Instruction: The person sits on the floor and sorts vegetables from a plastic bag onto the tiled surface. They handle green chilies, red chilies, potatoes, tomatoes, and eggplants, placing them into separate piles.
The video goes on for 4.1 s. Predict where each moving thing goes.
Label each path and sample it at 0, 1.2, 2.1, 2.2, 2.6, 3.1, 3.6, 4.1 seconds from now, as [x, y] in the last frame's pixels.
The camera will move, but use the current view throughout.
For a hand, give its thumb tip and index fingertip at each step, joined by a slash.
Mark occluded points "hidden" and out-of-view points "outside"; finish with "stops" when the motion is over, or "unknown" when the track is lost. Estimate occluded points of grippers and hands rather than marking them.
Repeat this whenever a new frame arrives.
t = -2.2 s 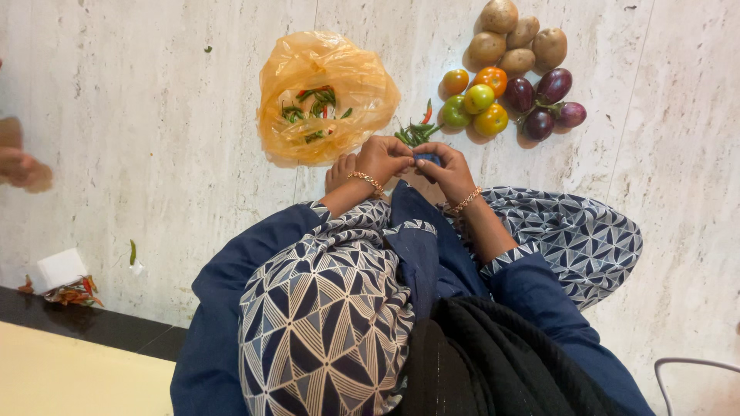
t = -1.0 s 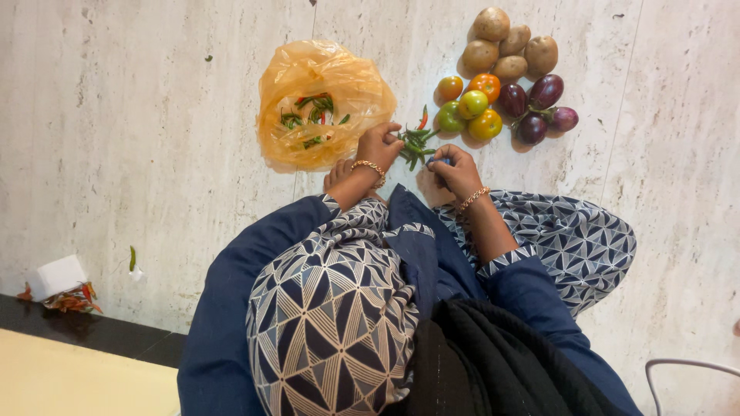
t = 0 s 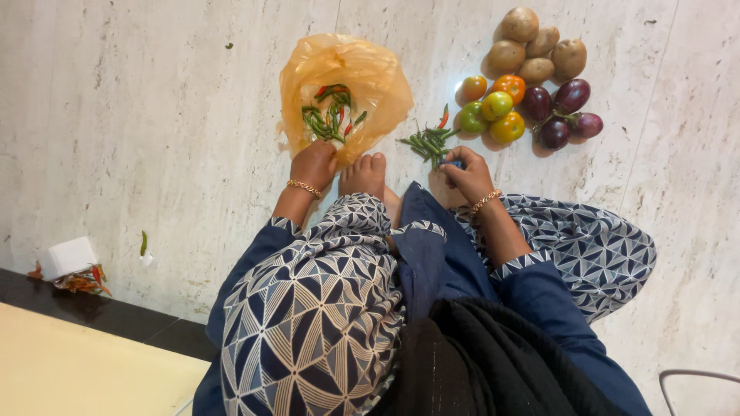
green chili: hidden hidden hidden hidden [425, 169] [427, 165] [426, 156] [427, 153]
left hand: [334, 158]/[331, 156] [324, 106]/[326, 107] [428, 167]/[424, 163] [428, 167]/[423, 162] [426, 165]/[421, 160] [425, 161]/[419, 159] [419, 154]/[416, 151] [413, 148]/[418, 143]
right hand: [443, 166]/[447, 163] [443, 164]/[448, 162] [437, 161]/[436, 155] [431, 167]/[431, 160] [429, 173]/[432, 167] [431, 173]/[434, 167] [443, 164]/[445, 160] [445, 159]/[449, 157]

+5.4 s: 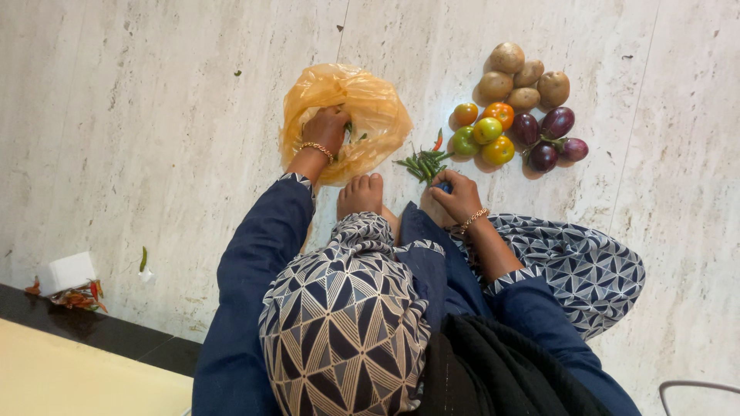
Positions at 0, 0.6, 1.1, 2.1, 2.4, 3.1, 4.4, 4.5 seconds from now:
small blue cloth: [444, 187] [444, 186] [445, 187] [435, 183] [444, 180] [424, 197] [449, 194] [450, 193]
green chili: hidden hidden [340, 114] [422, 181] [425, 185] [420, 177] [422, 166] [422, 165]
left hand: [340, 125]/[345, 122] [345, 133]/[343, 127] [339, 114]/[334, 111] [415, 177]/[415, 178] [415, 176]/[413, 177] [415, 175]/[413, 176] [417, 164]/[413, 166] [415, 161]/[413, 161]
right hand: [432, 190]/[436, 184] [432, 190]/[436, 184] [433, 190]/[436, 184] [422, 193]/[425, 179] [429, 183]/[434, 173] [430, 178]/[420, 178] [444, 176]/[445, 169] [447, 173]/[449, 167]

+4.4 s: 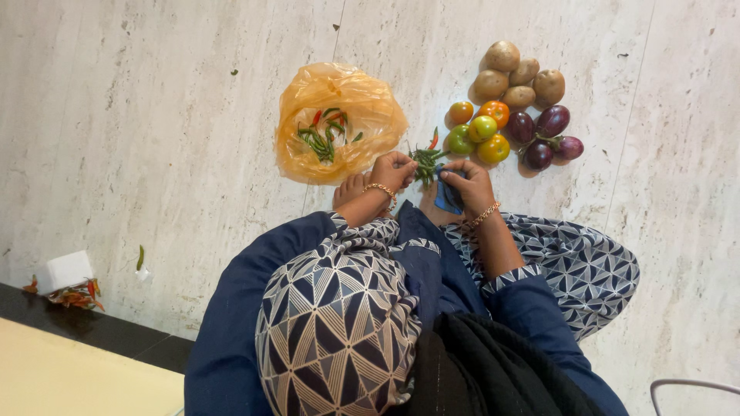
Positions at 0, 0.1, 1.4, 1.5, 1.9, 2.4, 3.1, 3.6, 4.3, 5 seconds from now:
small blue cloth: [449, 193] [450, 192] [407, 217] [408, 217] [434, 184] [437, 185] [433, 180] [440, 178] [453, 175] [450, 174]
green chili: hidden hidden hidden [340, 124] [376, 132] [436, 187] [424, 180] [426, 177] [424, 163] hidden
left hand: [417, 163]/[413, 165] [415, 160]/[413, 161] [337, 129]/[338, 125] [336, 124]/[336, 117] [371, 122]/[372, 118] [426, 183]/[423, 180] [420, 180]/[416, 175] [419, 175]/[414, 173] [414, 160]/[411, 159] [336, 115]/[337, 111]
right hand: [443, 175]/[445, 169] [446, 172]/[448, 167] [414, 219]/[415, 217] [413, 229]/[416, 222] [431, 192]/[428, 178] [434, 179]/[434, 175] [422, 185]/[423, 173] [430, 183]/[431, 177] [442, 178]/[444, 172] [443, 178]/[441, 171]

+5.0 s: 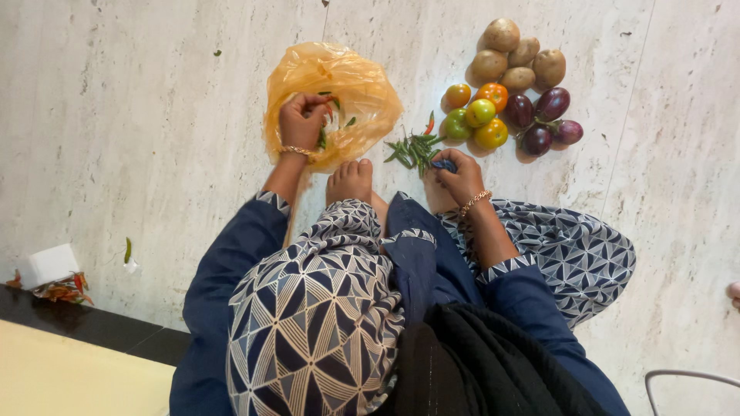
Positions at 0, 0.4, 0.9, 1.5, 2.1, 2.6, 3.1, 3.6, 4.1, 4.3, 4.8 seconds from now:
small blue cloth: [444, 165] [442, 169] [441, 167] [437, 171] [420, 180] [419, 181] [422, 182] [424, 182] [429, 177] [434, 171] [445, 164]
left hand: [324, 104]/[325, 100] [291, 118]/[295, 116] [294, 121]/[290, 118] [400, 165]/[402, 161] [410, 175]/[411, 166] [408, 175]/[408, 168] [411, 173]/[406, 171] [411, 170]/[404, 178] [410, 169]/[403, 179] [409, 168]/[403, 177] [409, 150]/[413, 161]
right hand: [436, 169]/[435, 163] [437, 174]/[433, 165] [434, 172]/[433, 164] [438, 154]/[430, 153] [416, 180]/[413, 177] [417, 177]/[417, 181] [421, 172]/[420, 180] [424, 170]/[425, 181] [428, 166]/[428, 175] [434, 162]/[431, 169] [449, 153]/[443, 159]

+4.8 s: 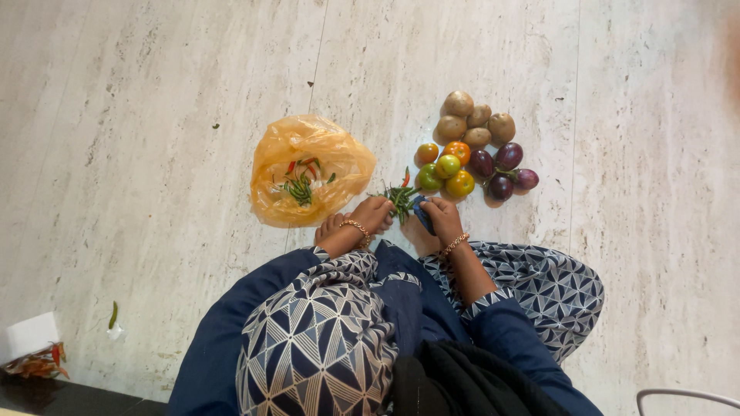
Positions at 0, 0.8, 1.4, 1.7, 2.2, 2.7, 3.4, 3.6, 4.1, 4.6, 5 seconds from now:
small blue cloth: [422, 213] [411, 213] [410, 211] [411, 210] [412, 220] [405, 225] [411, 221] [417, 223] [410, 233] [402, 236] [401, 235]
green chili: hidden hidden hidden [312, 166] [356, 193] [397, 218] [395, 213] [393, 211] hidden hidden hidden
left hand: [389, 202]/[394, 212] [315, 192]/[314, 179] [309, 189]/[307, 183] [316, 170]/[315, 166] [398, 214]/[397, 212] [395, 217]/[396, 215] [386, 212]/[385, 211] [387, 210]/[387, 209] [369, 199]/[372, 192] [304, 200]/[298, 177] [303, 182]/[302, 175]
right hand: [424, 203]/[420, 208] [412, 209]/[413, 210] [411, 208]/[411, 211] [411, 208]/[411, 210] [413, 204]/[404, 215] [401, 224]/[397, 225] [410, 215]/[409, 220] [415, 215]/[417, 221] [411, 234]/[416, 234] [404, 242]/[408, 241] [403, 240]/[406, 238]

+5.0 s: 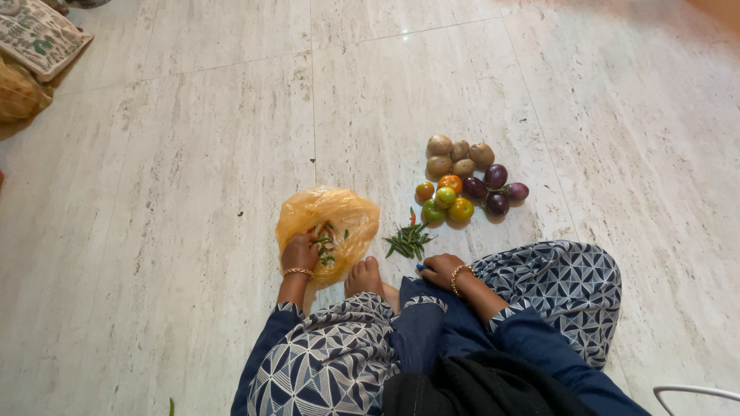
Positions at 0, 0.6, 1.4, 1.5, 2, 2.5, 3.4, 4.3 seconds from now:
small blue cloth: [421, 268] [418, 268] [388, 276] [389, 277] [395, 284] [423, 255] [396, 266] [414, 262]
green chili: [321, 240] [327, 229] [379, 276] [380, 277] [387, 283] [395, 279] [386, 265] [396, 262]
left hand: [318, 244]/[316, 238] [317, 224]/[317, 225] [383, 284]/[382, 287] [379, 281]/[378, 286] [383, 283]/[382, 284] [380, 278]/[380, 279] [384, 262]/[386, 263] [388, 272]/[386, 264]
right hand: [423, 272]/[427, 270] [421, 273]/[423, 271] [394, 275]/[379, 269] [391, 275]/[376, 268] [391, 296]/[392, 295] [413, 255]/[408, 266] [390, 272]/[390, 268] [408, 262]/[405, 259]

